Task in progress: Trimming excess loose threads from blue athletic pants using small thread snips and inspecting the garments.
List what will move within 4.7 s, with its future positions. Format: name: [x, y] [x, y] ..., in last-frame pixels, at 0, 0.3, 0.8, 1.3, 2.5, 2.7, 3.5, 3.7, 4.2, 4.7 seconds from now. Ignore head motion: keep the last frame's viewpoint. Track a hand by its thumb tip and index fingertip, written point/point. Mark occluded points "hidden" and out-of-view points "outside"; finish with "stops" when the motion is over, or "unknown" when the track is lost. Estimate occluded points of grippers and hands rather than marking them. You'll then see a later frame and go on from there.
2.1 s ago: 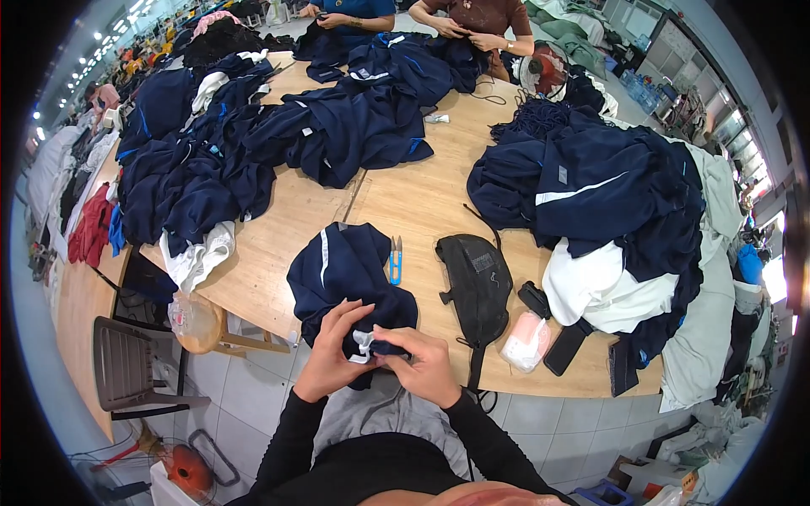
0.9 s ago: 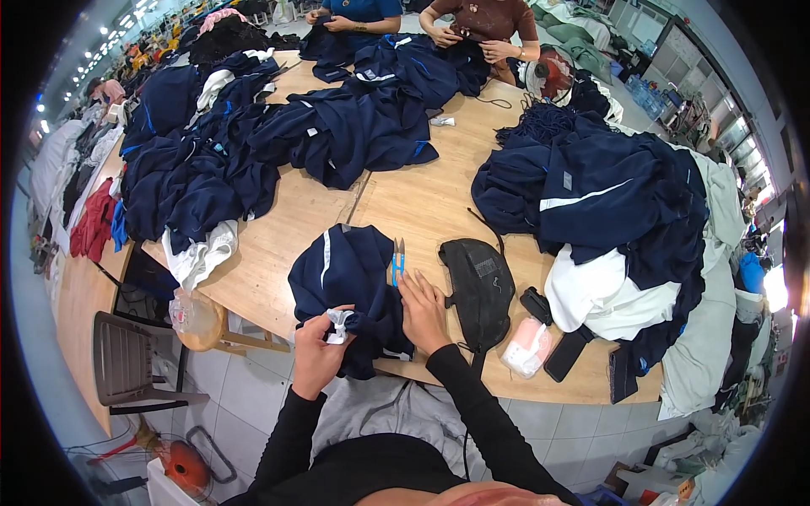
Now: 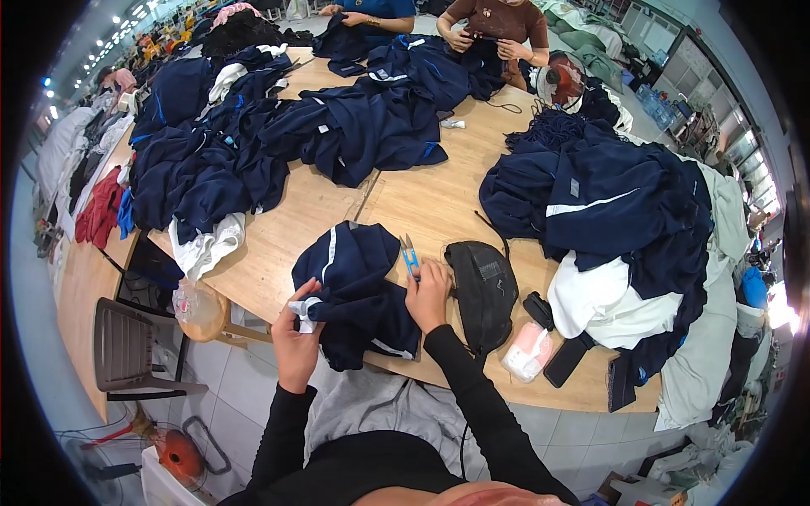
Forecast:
navy pants with white stripe: [354, 286] [355, 282] [358, 265] [375, 212] outside hidden outside hidden hidden hidden
blue thread snips: [410, 257] [408, 246] [412, 239] [413, 227] [411, 254] [401, 268] [411, 252] [418, 246] [419, 238] [429, 232]
navy garment with blue patches: [363, 137] [363, 137] [363, 137] [363, 137] [363, 137] [363, 137] [363, 137] [363, 137] [367, 142] [364, 226]
left hand: [327, 314]/[314, 280] [329, 313]/[315, 278] [358, 319]/[348, 299] [358, 327]/[339, 311] unknown
right hand: [412, 277]/[418, 273] [402, 263]/[417, 248] [401, 272]/[419, 248] [399, 276]/[411, 276] [409, 252]/[421, 254] [397, 268]/[410, 269] [412, 264]/[419, 251] [418, 260]/[429, 253] [421, 259]/[430, 255] [431, 248]/[438, 247]

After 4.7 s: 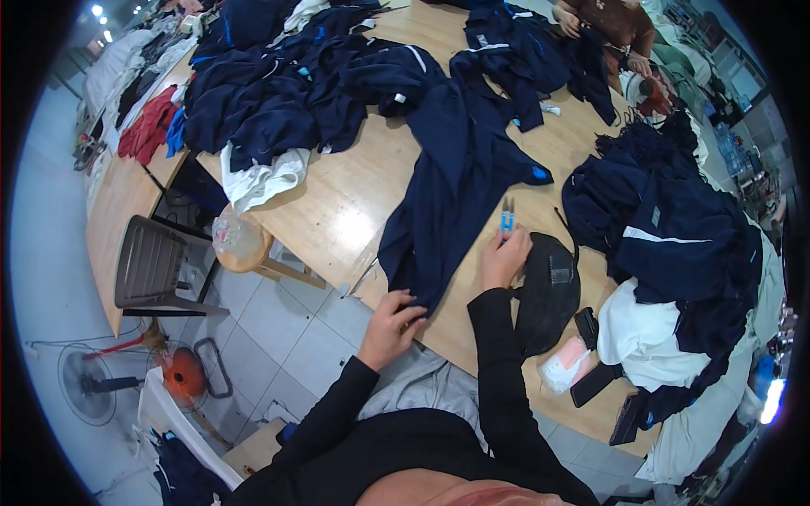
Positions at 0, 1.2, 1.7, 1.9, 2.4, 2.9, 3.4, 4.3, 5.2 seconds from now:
blue thread snips: [508, 219] [524, 223] stops
navy garment with blue patches: [443, 196] [437, 245] [433, 260] [431, 257] [433, 254] [434, 253] [436, 258] stops
left hand: [421, 320]/[421, 309] [377, 294]/[379, 274] [377, 298]/[369, 283] [409, 302]/[409, 292] [412, 309]/[414, 302] [433, 310]/[435, 305] [354, 292]/[351, 285] [433, 317]/[448, 315] [438, 333]/[447, 323]
right hand: [501, 232]/[509, 234] [466, 285]/[467, 272] [499, 306]/[511, 293] [499, 302]/[509, 289] [467, 281]/[469, 278] [503, 284]/[505, 288] [507, 306]/[510, 298] [484, 337]/[487, 323] [466, 340]/[474, 338]

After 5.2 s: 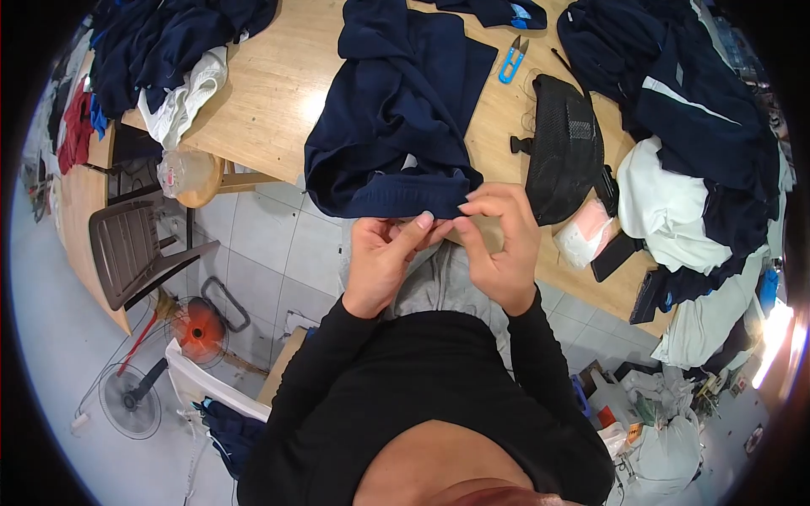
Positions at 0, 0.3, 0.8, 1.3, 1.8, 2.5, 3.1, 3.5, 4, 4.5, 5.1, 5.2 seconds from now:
navy garment with blue patches: [395, 120] [396, 118] [423, 118] [455, 117] [464, 121] [489, 127] [415, 104] [407, 107] [406, 104] [408, 97] [399, 103] [406, 98]
left hand: [424, 214]/[434, 199] [429, 216]/[435, 202] [421, 209]/[425, 195] [387, 180]/[396, 186] [390, 186]/[387, 187] [413, 180]/[414, 146] [392, 191]/[386, 180] [402, 188]/[400, 172] [403, 184]/[396, 170] [354, 176]/[354, 159] [355, 189]/[347, 154] [395, 196]/[376, 152]
right hand: [463, 218]/[474, 215] [454, 223]/[461, 218] [450, 222]/[455, 212] [405, 202]/[416, 189] [402, 196]/[415, 179] [415, 189]/[426, 174] [462, 220]/[465, 215] [591, 217]/[597, 211] [599, 255]/[602, 260] [480, 164]/[497, 138] [482, 123]/[494, 93] [492, 94]/[505, 66]

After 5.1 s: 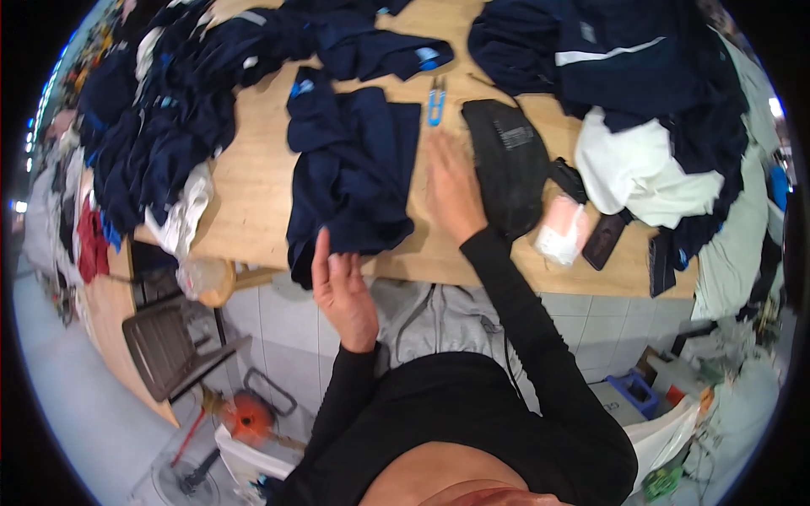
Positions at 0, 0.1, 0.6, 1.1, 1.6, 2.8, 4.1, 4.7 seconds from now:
blue thread snips: [437, 102] [437, 102] [448, 185] [481, 226] [467, 250] [411, 270] [419, 272] [418, 269]
left hand: [334, 257]/[322, 230] [366, 255]/[342, 223] [387, 270]/[355, 235] [395, 267]/[369, 244] [365, 262]/[359, 261] [382, 271]/[372, 273] stops
right hand: [433, 169]/[434, 138] [434, 139]/[435, 109] [459, 202]/[458, 188] [487, 240]/[488, 208] [465, 254]/[459, 212] [400, 275]/[410, 254] [407, 281]/[415, 256] [408, 273]/[418, 260]

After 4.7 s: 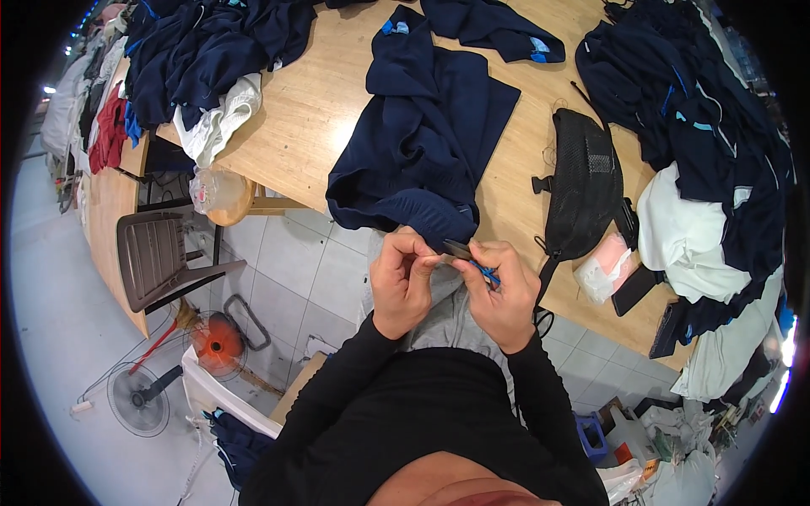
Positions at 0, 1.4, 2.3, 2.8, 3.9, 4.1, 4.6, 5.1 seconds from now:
blue thread snips: [472, 262] [466, 263] [549, 241] [532, 246] [500, 288] [503, 279] [506, 282] [481, 276]
navy garment with blue patches: [415, 139] [414, 137] [421, 139] [415, 135] [431, 164] stops
left hand: [439, 252]/[425, 251] [431, 258]/[418, 255] [319, 197]/[340, 190] [371, 214]/[373, 207] [429, 283]/[465, 252] [447, 282]/[468, 252] [450, 267]/[459, 250] [438, 271]/[446, 257]
right hand: [458, 263]/[475, 253] [455, 267]/[474, 249] [526, 232]/[554, 218] [515, 233]/[526, 223] [469, 272]/[471, 244] [481, 260]/[481, 252] [474, 258]/[477, 242] [480, 275]/[476, 259]

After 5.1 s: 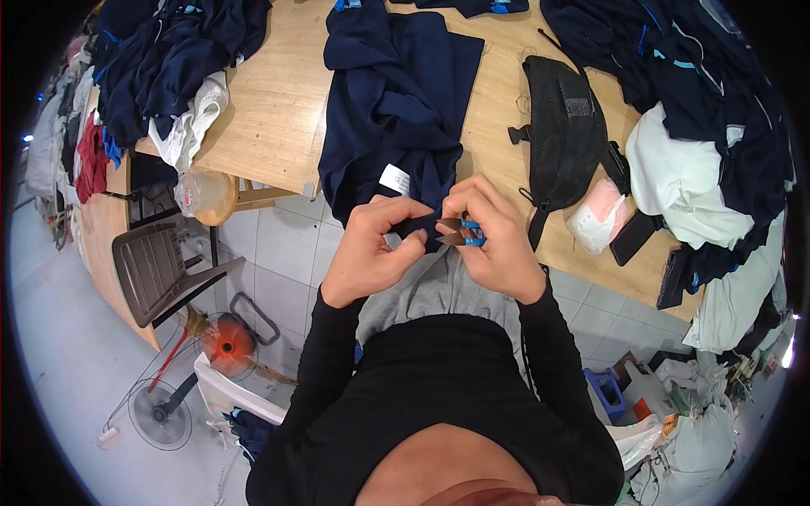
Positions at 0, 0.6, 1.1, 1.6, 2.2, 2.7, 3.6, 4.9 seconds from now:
blue thread snips: [463, 233] [489, 241] [464, 244] [465, 250] [468, 231] [463, 229] [511, 223] [462, 229]
left hand: [417, 232]/[424, 217] [424, 235]/[433, 218] [429, 227]/[428, 211] [429, 226]/[429, 200] [421, 235]/[419, 227] [430, 247]/[431, 235] [412, 223]/[400, 198] [422, 232]/[389, 194]
right hand: [463, 231]/[455, 215] [463, 224]/[450, 205] [464, 242]/[455, 223] [462, 247]/[451, 230] [455, 238]/[469, 211] [451, 236]/[463, 212] [473, 217]/[491, 185] [438, 243]/[467, 219]

